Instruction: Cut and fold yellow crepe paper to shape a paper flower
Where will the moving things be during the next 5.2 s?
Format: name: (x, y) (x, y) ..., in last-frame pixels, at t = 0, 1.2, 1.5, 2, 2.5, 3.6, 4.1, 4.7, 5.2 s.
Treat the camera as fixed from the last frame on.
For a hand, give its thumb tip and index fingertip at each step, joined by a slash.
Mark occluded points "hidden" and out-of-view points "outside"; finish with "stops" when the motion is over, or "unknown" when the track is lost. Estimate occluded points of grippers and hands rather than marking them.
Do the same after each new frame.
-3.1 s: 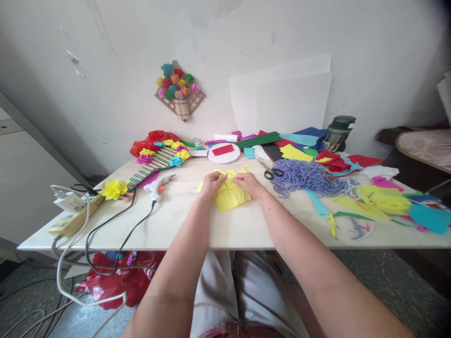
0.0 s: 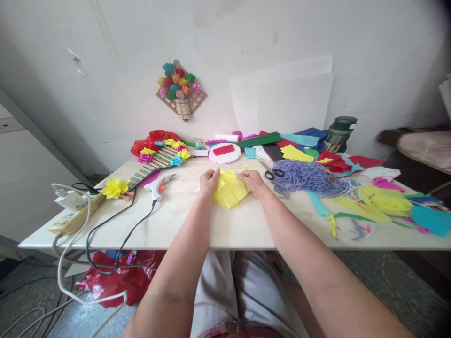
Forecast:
left hand: (220, 169)/(217, 179) (223, 172)/(219, 179) (223, 173)/(219, 180) (225, 175)/(220, 183) (226, 174)/(223, 182) (225, 173)/(224, 182) (226, 174)/(223, 184) stops
right hand: (236, 175)/(239, 180) (236, 176)/(238, 178) (235, 179)/(235, 180) (235, 181)/(234, 175) (232, 180)/(229, 175) (230, 181)/(226, 176) (229, 180)/(225, 178) (229, 179)/(228, 180) (231, 179)/(230, 179)

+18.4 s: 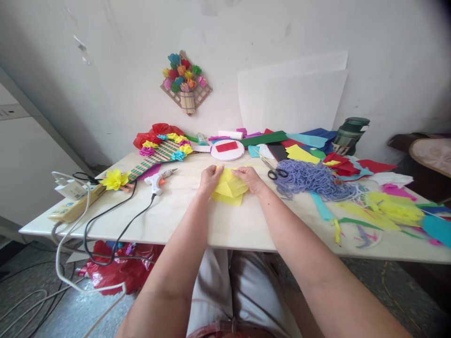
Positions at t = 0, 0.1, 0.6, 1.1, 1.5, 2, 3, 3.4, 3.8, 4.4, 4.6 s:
yellow crepe paper sheet: (230, 184) (230, 184) (229, 183) (230, 185) (230, 185) (230, 185) (227, 175) (225, 173) (225, 171) (229, 174) (230, 175)
left hand: (224, 168)/(218, 176) (224, 168)/(217, 175) (222, 166)/(218, 174) (221, 166)/(221, 174) (218, 170)/(217, 176) (220, 166)/(221, 173) (213, 163)/(209, 174) (209, 162)/(207, 172) (209, 162)/(211, 166) (220, 167)/(221, 166) (223, 170)/(221, 173)
right hand: (232, 171)/(234, 176) (232, 170)/(234, 176) (235, 178)/(228, 167) (232, 176)/(227, 170) (232, 173)/(228, 168) (234, 178)/(227, 170) (236, 165)/(232, 170) (228, 173)/(227, 173) (227, 174)/(228, 174) (235, 173)/(236, 172) (237, 172)/(237, 172)

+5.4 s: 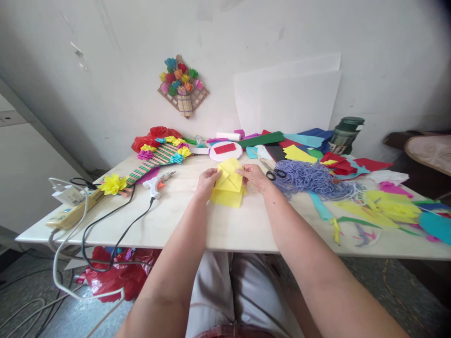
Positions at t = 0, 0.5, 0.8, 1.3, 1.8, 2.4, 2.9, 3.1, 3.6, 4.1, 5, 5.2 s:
left hand: (222, 172)/(221, 173) (220, 172)/(219, 174) (221, 174)/(221, 173) (221, 176)/(220, 174) (219, 175)/(218, 173) (219, 175)/(218, 173) (220, 176)/(220, 171) (221, 176)/(220, 170) (223, 177)/(223, 168) (221, 174)/(223, 170) (224, 174)/(219, 164) (224, 175)/(219, 164)

